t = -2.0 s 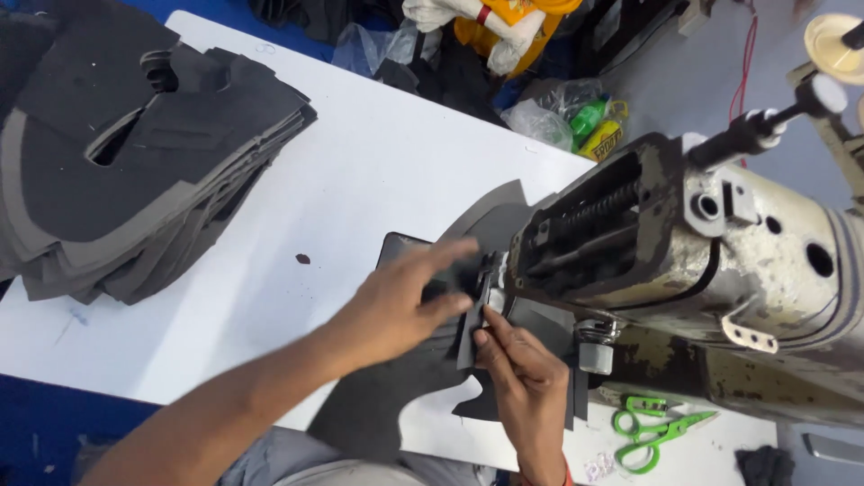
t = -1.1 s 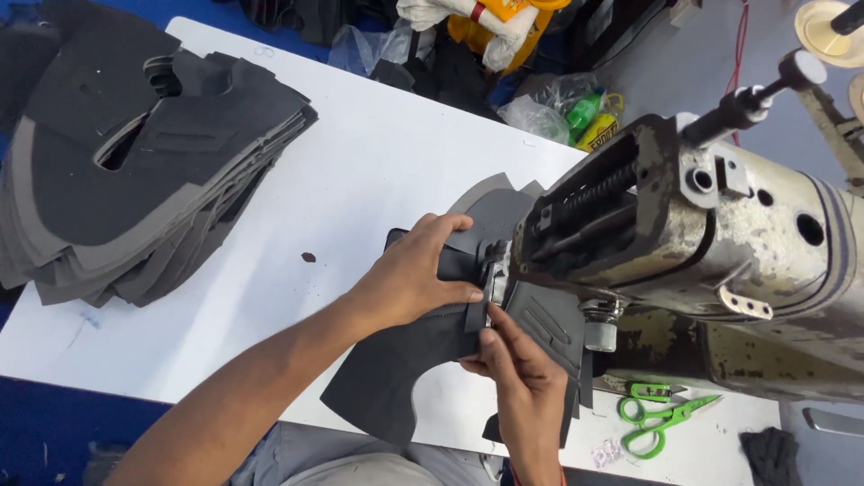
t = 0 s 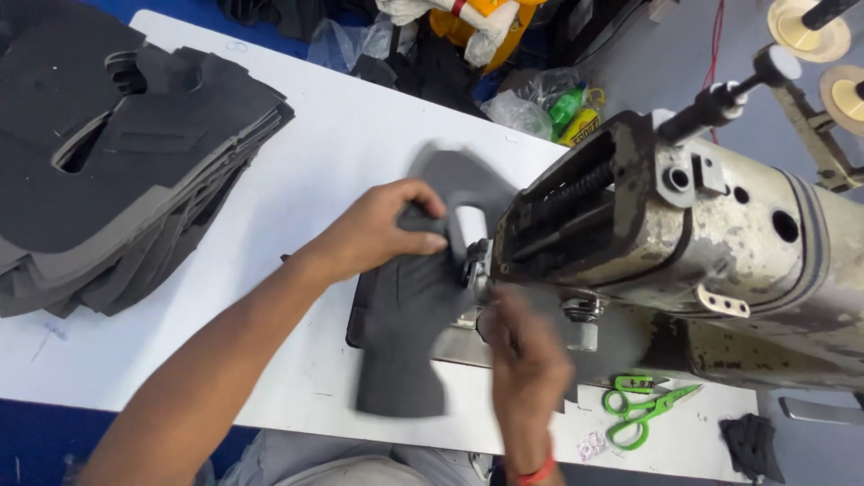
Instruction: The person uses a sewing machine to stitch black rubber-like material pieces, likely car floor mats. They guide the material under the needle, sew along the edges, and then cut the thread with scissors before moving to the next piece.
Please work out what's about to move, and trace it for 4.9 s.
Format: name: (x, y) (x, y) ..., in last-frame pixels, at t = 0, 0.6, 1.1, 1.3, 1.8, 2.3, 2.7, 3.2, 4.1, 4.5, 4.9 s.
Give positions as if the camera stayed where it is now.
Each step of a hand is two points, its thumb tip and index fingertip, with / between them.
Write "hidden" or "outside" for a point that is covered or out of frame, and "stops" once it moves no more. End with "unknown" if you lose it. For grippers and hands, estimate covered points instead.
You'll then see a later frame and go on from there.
black shoe upper panel with grey edge: (445, 263) (440, 283) (439, 341) (437, 337) (440, 316) (440, 298) (437, 303) (439, 287) (418, 275) (411, 292) (413, 300)
left hand: (441, 246)/(439, 220) (440, 272)/(436, 267) (460, 317)/(447, 290) (455, 318)/(448, 282) (460, 305)/(459, 244) (464, 296)/(457, 242) (432, 314)/(435, 311) (437, 290)/(448, 287) (466, 301)/(444, 296) (452, 302)/(426, 303) (451, 286)/(425, 291)
right hand: (492, 320)/(504, 294) (510, 383)/(572, 331) (452, 374)/(505, 310) (455, 364)/(501, 307) (468, 322)/(506, 278) (447, 353)/(506, 296) (451, 364)/(482, 314) (453, 342)/(481, 302) (525, 286)/(514, 268) (475, 345)/(501, 307) (481, 319)/(496, 284)

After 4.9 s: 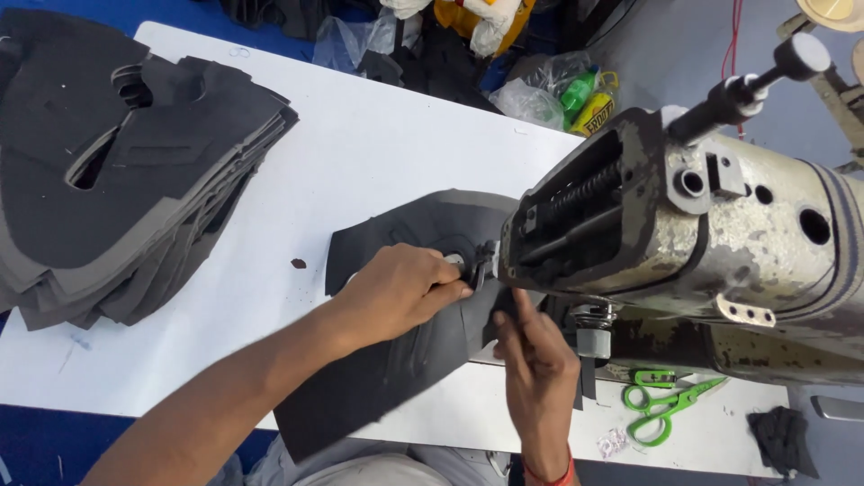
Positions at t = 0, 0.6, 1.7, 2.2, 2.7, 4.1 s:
black shoe upper panel with grey edge: (429, 308) (455, 302) (456, 252) (453, 248) (443, 245) (431, 213)
left hand: (468, 293)/(441, 298) (469, 329)/(466, 287) (466, 287)/(476, 239) (467, 279)/(470, 245) (462, 270)/(451, 241) (494, 424)/(508, 414)
right hand: (501, 325)/(515, 288) (505, 392)/(525, 344) (553, 319)/(529, 286) (546, 305)/(534, 278) (642, 270)/(642, 265) (449, 475)/(448, 461)

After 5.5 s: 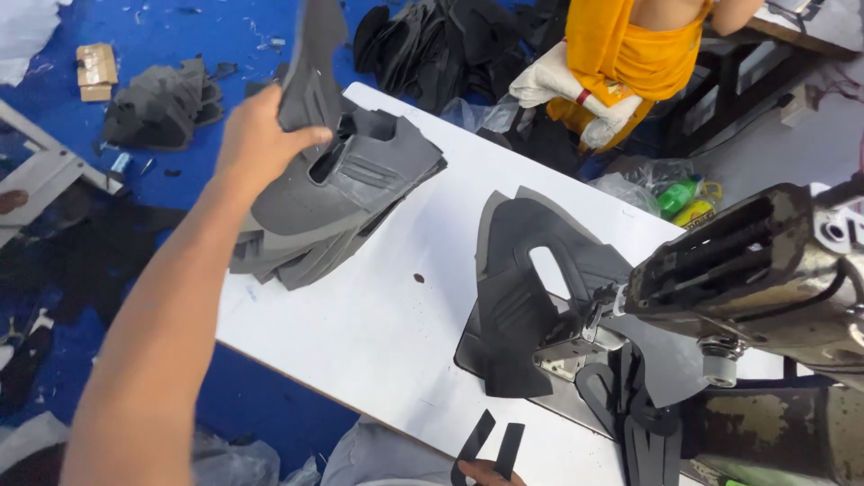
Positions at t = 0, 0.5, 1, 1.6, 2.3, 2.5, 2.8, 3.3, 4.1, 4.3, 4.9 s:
black shoe upper panel with grey edge: (313, 68) (407, 335) (578, 420) (559, 360) (564, 363) (562, 363) (561, 361) (557, 363) (556, 358) (551, 357) (550, 354)
black U-shaped trim strip: (491, 452) hidden hidden hidden (579, 414) (577, 400) (579, 400) (567, 392) (564, 373) (566, 367) (570, 353)
left hand: (328, 137)/(293, 110) (337, 407)/(362, 354) (524, 384)/(530, 360) (538, 312)/(538, 310) (537, 391)/(546, 389) (530, 392)/(536, 391) (542, 409)/(545, 389) (541, 409)/(537, 392) (537, 399)/(535, 384) (538, 398)/(539, 378) (536, 396)/(542, 382)

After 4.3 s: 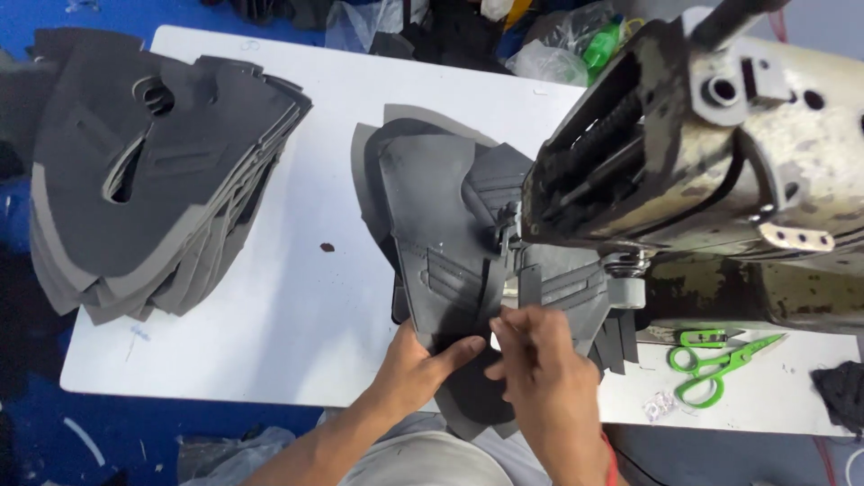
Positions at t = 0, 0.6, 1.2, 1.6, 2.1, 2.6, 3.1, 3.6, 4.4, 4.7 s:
black shoe upper panel with grey edge: (425, 162) (425, 162) (425, 162) (425, 162) (371, 243) (380, 3) hidden hidden hidden hidden
black shoe upper panel with grey edge: (489, 290) (483, 288) (475, 274) (485, 285) (494, 285) (486, 272) (482, 276) (481, 255) (483, 236) (504, 227)
black U-shaped trim strip: (502, 300) (503, 284) (492, 286) (502, 297) (508, 300) (501, 284) (496, 285) (494, 253) (502, 246) (509, 239)
left hand: (480, 343)/(479, 318) (476, 342)/(483, 322) (484, 315)/(490, 295) (488, 322)/(494, 302) (485, 319)/(488, 296) (479, 310)/(489, 290) (484, 312)/(491, 290) (490, 278)/(495, 262) (486, 259)/(457, 207) (497, 234)/(488, 164)
right hand: (497, 332)/(516, 316) (492, 308)/(492, 284) (496, 267)/(521, 269) (516, 283)/(533, 269) (452, 113)/(466, 88) (543, 164)/(560, 104) (538, 293)/(495, 258) (535, 286)/(498, 252) (519, 276)/(520, 252) (518, 268)/(524, 248)

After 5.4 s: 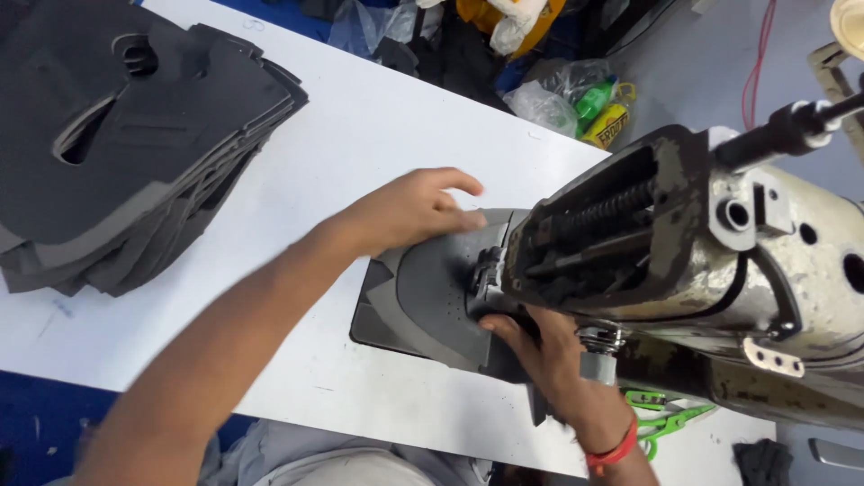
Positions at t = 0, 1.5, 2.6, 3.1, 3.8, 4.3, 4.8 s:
black shoe upper panel with grey edge: (466, 286) (453, 323) (449, 322) (453, 309) (438, 297) (445, 312) (431, 358)
black U-shaped trim strip: (477, 281) (469, 313) (465, 315) (472, 289) (425, 261) (452, 269) (441, 323)
left hand: (483, 225)/(481, 199) (461, 294)/(462, 207) (460, 305)/(462, 222) (464, 271)/(466, 219) (362, 447)/(391, 414) (441, 299)/(446, 278) (460, 335)/(449, 308)
right hand: (494, 323)/(521, 292) (481, 341)/(486, 312) (465, 354)/(479, 324) (470, 335)/(482, 306) (543, 357)/(557, 361) (567, 336)/(572, 321) (478, 372)/(518, 326)

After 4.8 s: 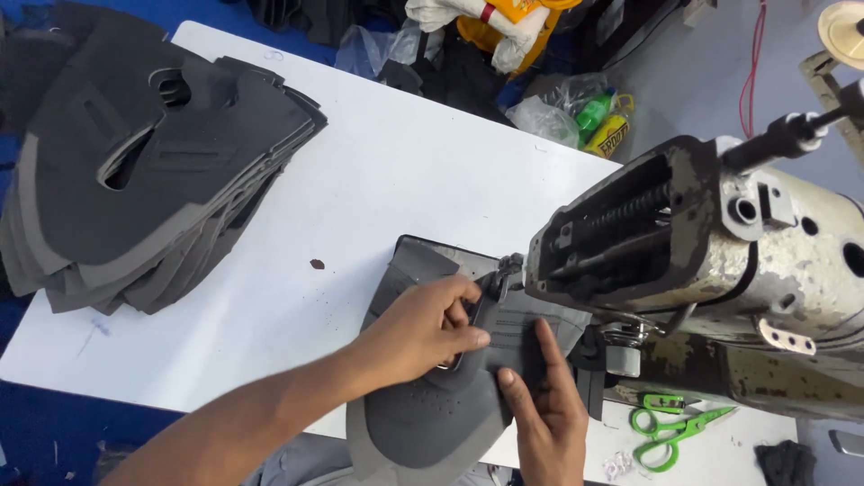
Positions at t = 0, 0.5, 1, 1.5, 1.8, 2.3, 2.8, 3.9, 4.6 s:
black shoe upper panel with grey edge: (459, 358) (464, 342) (467, 324) (457, 306) (461, 295) (449, 295) (440, 287) (450, 313) (467, 303)
black U-shaped trim strip: (466, 324) (478, 303) (485, 286) (481, 279) (485, 269) (466, 269) (447, 272) (468, 289) (476, 293)
left hand: (487, 334)/(474, 309) (491, 321)/(485, 276) (498, 317)/(480, 258) (461, 320)/(463, 323) (463, 306)/(472, 305) (471, 313)/(470, 313) (485, 309)/(467, 315) (485, 314)/(461, 325) (474, 353)/(481, 292)
right hand: (505, 370)/(541, 324) (517, 335)/(547, 294) (472, 383)/(513, 324) (470, 374)/(513, 319) (478, 357)/(519, 312) (519, 319)/(535, 285) (551, 302)/(538, 282) (493, 379)/(516, 333) (526, 365)/(546, 323)

